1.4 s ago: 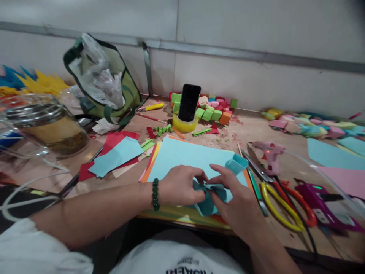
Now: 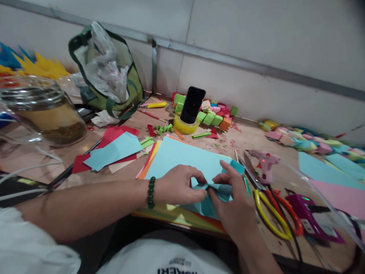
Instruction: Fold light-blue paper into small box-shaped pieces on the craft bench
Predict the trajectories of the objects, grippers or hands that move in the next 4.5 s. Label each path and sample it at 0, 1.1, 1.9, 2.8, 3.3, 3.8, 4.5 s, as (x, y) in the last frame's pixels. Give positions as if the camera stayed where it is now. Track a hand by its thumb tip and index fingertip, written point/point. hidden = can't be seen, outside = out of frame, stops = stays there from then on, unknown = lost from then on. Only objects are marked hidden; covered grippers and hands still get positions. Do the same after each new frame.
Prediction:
light-blue folded paper piece: (210, 195) (204, 197) (203, 185) (199, 184) (197, 186) (197, 176) (203, 186)
left hand: (203, 193)/(206, 186) (190, 187)/(195, 190) (195, 180)/(192, 188) (193, 179)/(187, 184) (193, 183)/(187, 185) (194, 171)/(202, 174) (198, 179)/(211, 178)
right hand: (214, 184)/(220, 163) (213, 191)/(210, 173) (210, 180)/(209, 180) (207, 183)/(205, 185) (205, 187)/(204, 183) (207, 190)/(203, 182) (219, 200)/(212, 193)

